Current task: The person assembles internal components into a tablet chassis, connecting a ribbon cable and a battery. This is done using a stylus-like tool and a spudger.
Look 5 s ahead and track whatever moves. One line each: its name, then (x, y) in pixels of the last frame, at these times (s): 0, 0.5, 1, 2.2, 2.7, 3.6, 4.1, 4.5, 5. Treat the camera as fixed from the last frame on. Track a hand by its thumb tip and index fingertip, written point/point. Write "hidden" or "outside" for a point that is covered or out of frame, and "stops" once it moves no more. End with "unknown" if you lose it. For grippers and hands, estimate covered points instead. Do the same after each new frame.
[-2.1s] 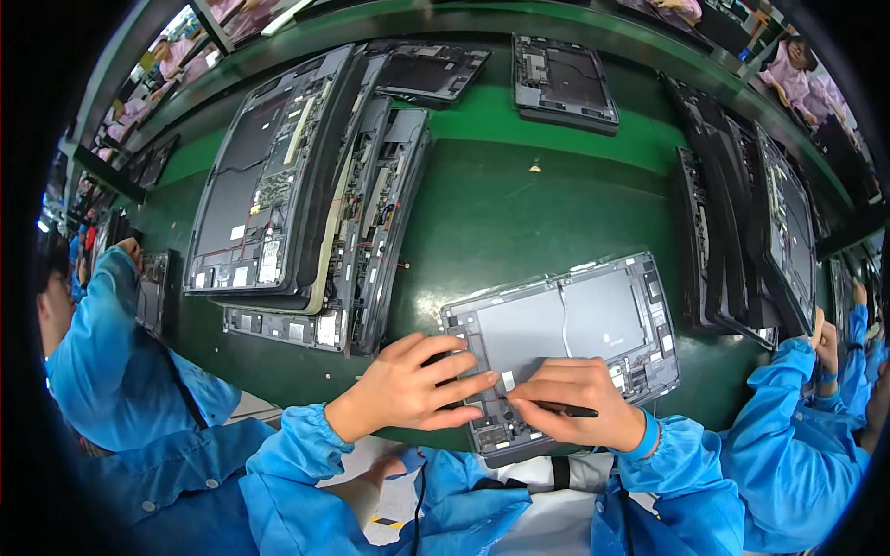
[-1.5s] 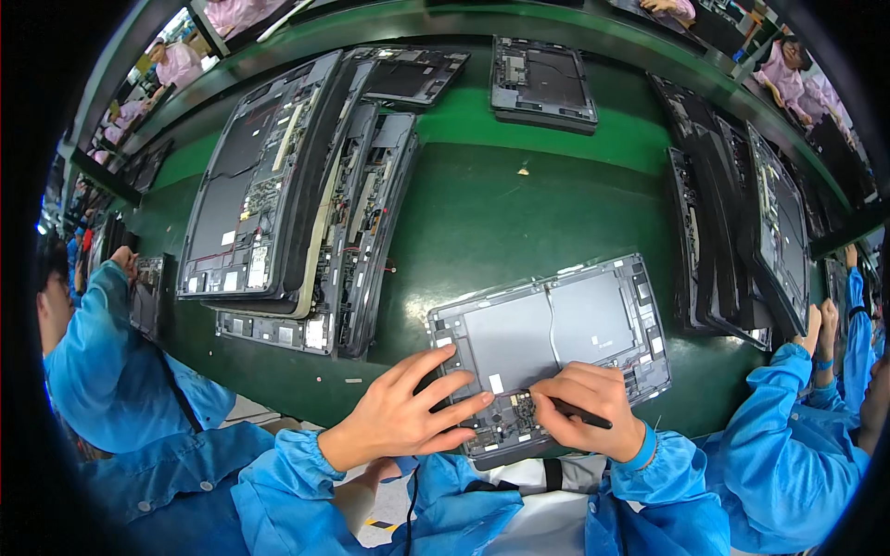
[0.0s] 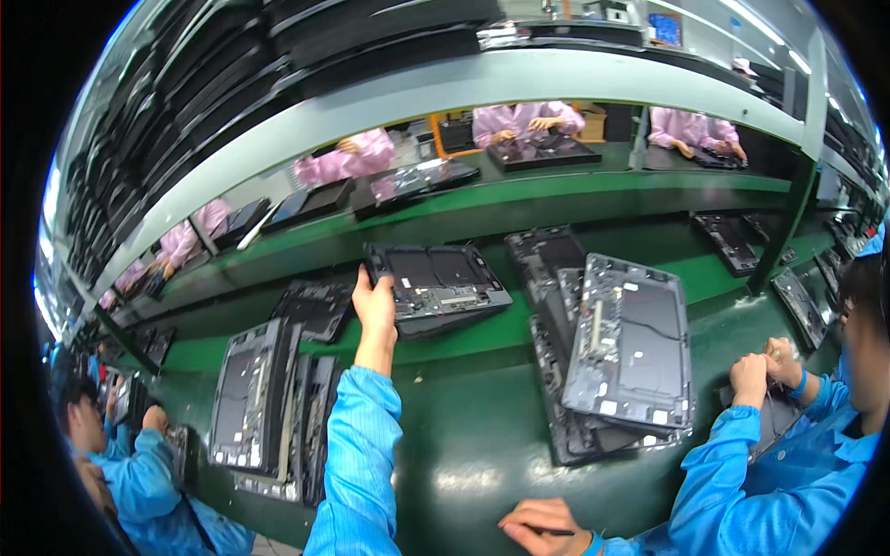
open gray tablet chassis: (437, 284) (488, 287) stops
open gray tablet chassis: (411, 303) (411, 303) (390, 323) (446, 507) (448, 504) (448, 504) (447, 509) (437, 510) (437, 508)
black stylus-like tool: (545, 530) (548, 526) (550, 522) outside outside outside outside (436, 530) (438, 516)
left hand: (386, 280)/(372, 264) (409, 291)/(371, 290) (385, 337)/(378, 335) (427, 551)/(418, 537) (428, 553)/(424, 546) (428, 539)/(416, 532) outside outside/(406, 551) (406, 549)/(392, 528)
right hand: (537, 509)/(535, 508) (740, 383)/(736, 386) (516, 510)/(513, 510) (455, 550)/(445, 540) outside/(447, 547) (459, 552)/(452, 544) (462, 550)/(455, 543) (422, 519)/(413, 504) (434, 511)/(421, 501)

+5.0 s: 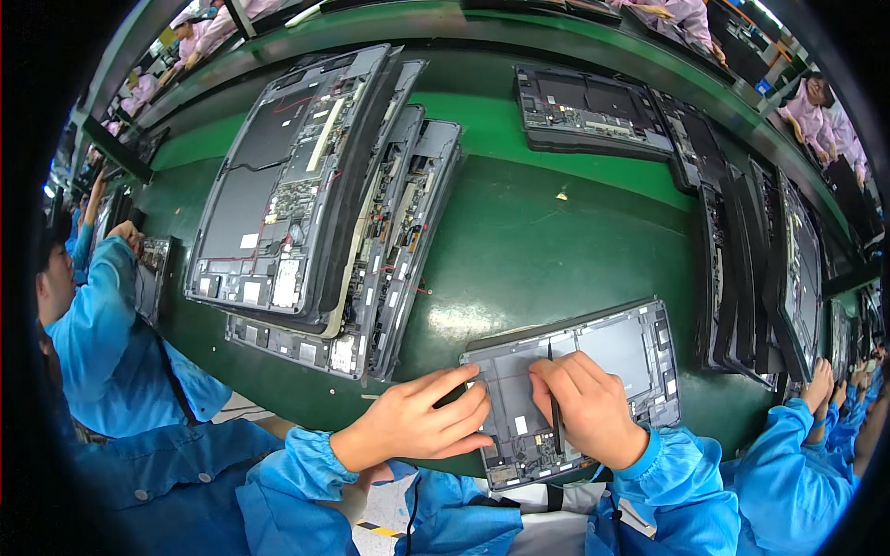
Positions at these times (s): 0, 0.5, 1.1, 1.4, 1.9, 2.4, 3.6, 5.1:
black stylus-like tool: (553, 396) (553, 398) (543, 338) (534, 366) (532, 362) (535, 398) (559, 434) (597, 443)
left hand: (487, 436)/(479, 405) (466, 413)/(480, 402) (463, 407)/(480, 400) (458, 406)/(476, 400) (454, 401)/(474, 396) (468, 402)/(480, 388) (477, 450)/(503, 414) (474, 470)/(501, 437)
right hand: (542, 386)/(539, 372) (544, 391)/(536, 375) (510, 358)/(500, 345) (508, 380)/(501, 370) (507, 376)/(511, 372) (513, 394)/(514, 385) (524, 431)/(522, 422) (560, 435)/(560, 428)

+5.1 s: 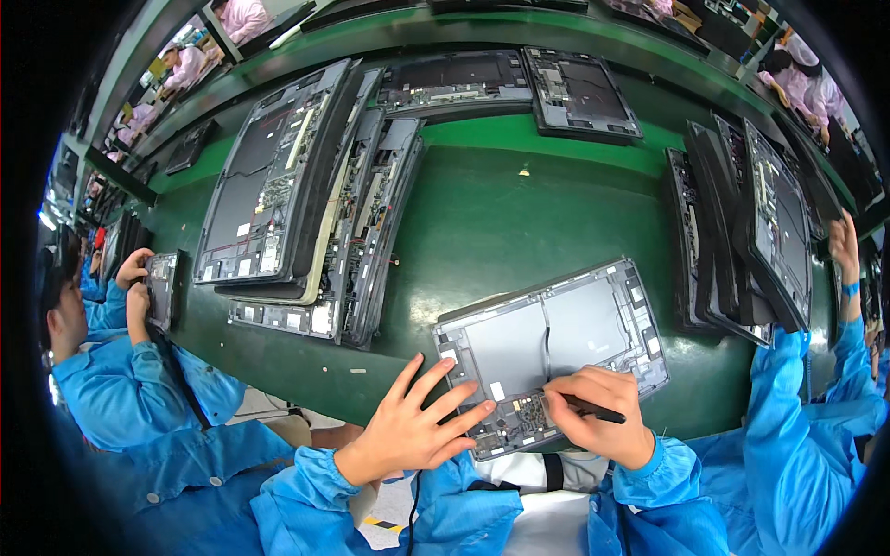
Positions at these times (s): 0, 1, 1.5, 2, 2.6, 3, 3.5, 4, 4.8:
open gray tablet chassis: (551, 354) (545, 349) (529, 333) (559, 72) (607, 99) stops
open gray tablet chassis: (580, 95) (580, 95) (580, 95) (580, 95) (580, 95) (557, 61) outside (553, 339) (549, 338)
black stylus-like tool: (585, 407) (576, 414) (626, 404) (551, 391) (555, 386) (558, 382) (667, 403) (708, 395) (611, 403)
left hand: (470, 445)/(492, 409) (457, 424)/(429, 370) (469, 368)/(447, 330) (538, 61)/(525, 56) (503, 103)/(448, 97) (513, 103)/(481, 110) (541, 103)/(498, 93) (610, 495)/(623, 446) (493, 417)/(479, 381)
right hand: (547, 401)/(546, 394) (545, 403)/(545, 396) (576, 409)/(575, 411) (759, 298)/(756, 307) (792, 314)/(791, 312) (782, 291)/(782, 295) (644, 369)/(615, 360) (698, 361)/(674, 348) (565, 393)/(561, 370)

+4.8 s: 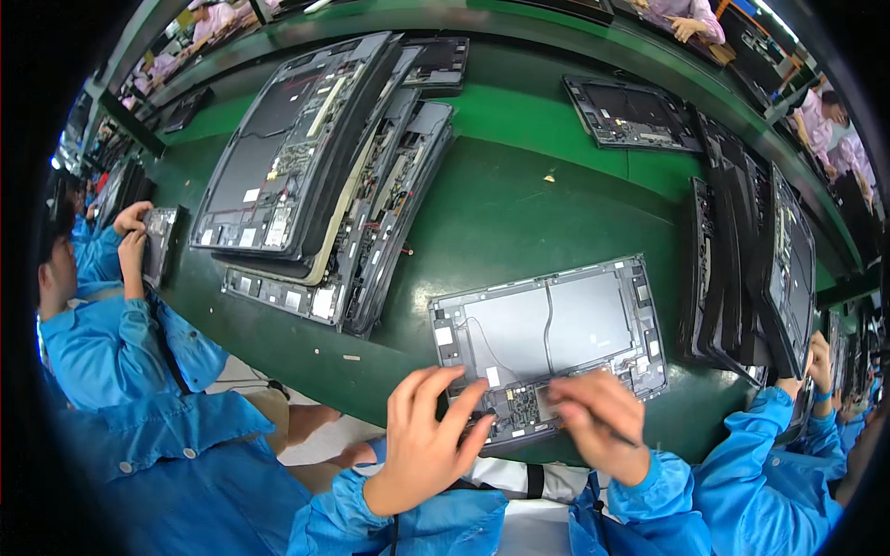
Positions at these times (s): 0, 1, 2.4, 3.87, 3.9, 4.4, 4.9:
black stylus-like tool: (602, 424) (561, 451) (558, 438) (557, 435) (557, 435) (550, 433) (507, 342)
left hand: (479, 422)/(471, 384) (494, 405)/(491, 393) (484, 433)/(496, 397) (451, 436)/(460, 408) (448, 436)/(454, 409) (439, 412)/(451, 403) (441, 382)/(439, 364)
right hand: (557, 408)/(557, 384) (535, 413)/(539, 398) (531, 409)/(535, 398) (528, 408)/(534, 397) (527, 408)/(533, 398) (525, 405)/(530, 396) (495, 342)/(486, 322)

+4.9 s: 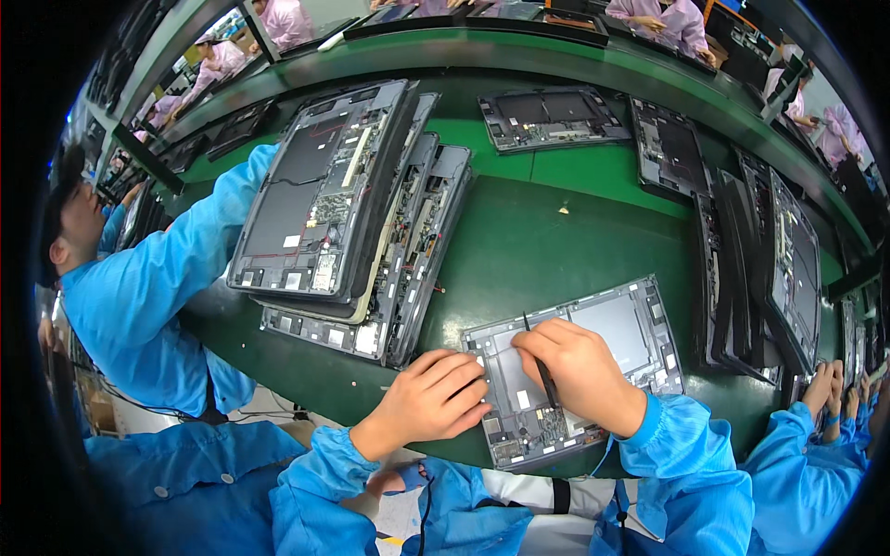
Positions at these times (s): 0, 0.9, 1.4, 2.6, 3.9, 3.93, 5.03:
black stylus-like tool: (541, 364) (541, 366) (518, 336) (526, 336) (547, 421) (547, 421) (561, 415)
left hand: (481, 405)/(480, 388) (476, 390)/(478, 377) (471, 386)/(476, 376) (475, 389)/(481, 377) (478, 383)/(502, 363) (478, 387)/(502, 365) (479, 412)/(504, 399)
right hand: (530, 364)/(521, 347) (531, 369)/(522, 346) (504, 354)/(485, 325) (504, 353)/(504, 345) (523, 407)/(518, 397) (523, 407)/(518, 398) (526, 416)/(522, 408)

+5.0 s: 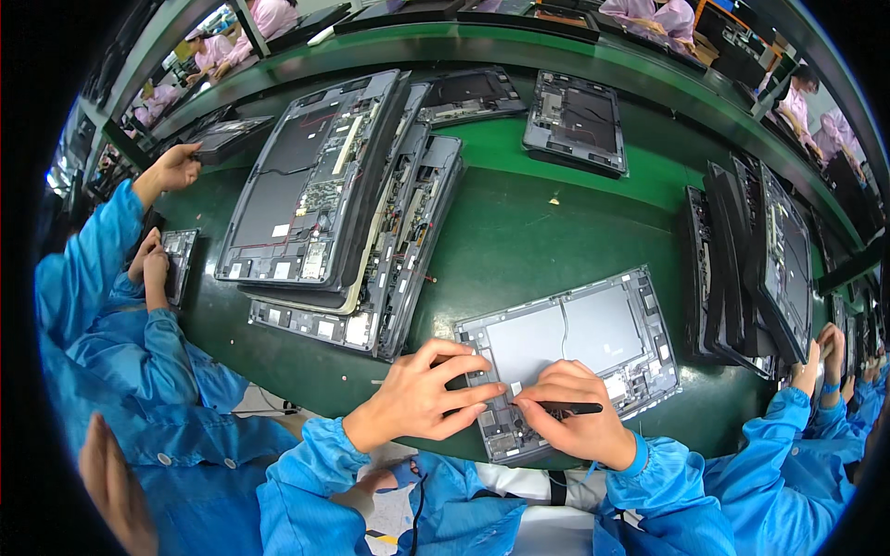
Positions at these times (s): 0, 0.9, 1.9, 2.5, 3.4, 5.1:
open gray tablet chassis: (567, 361) (566, 359) (566, 358) (567, 357) (556, 88) hidden
black stylus-like tool: (560, 406) (552, 428) (586, 430) (592, 417) hidden hidden
left hand: (477, 405)/(502, 392) (474, 408)/(498, 395) (480, 431)/(503, 411) (468, 412)/(445, 364) (517, 63)/(499, 52) unknown
right hand: (524, 408)/(521, 400) (522, 411)/(517, 402) (558, 407)/(554, 399) (559, 401)/(559, 396) (774, 329)/(765, 326) (798, 470)/(797, 479)

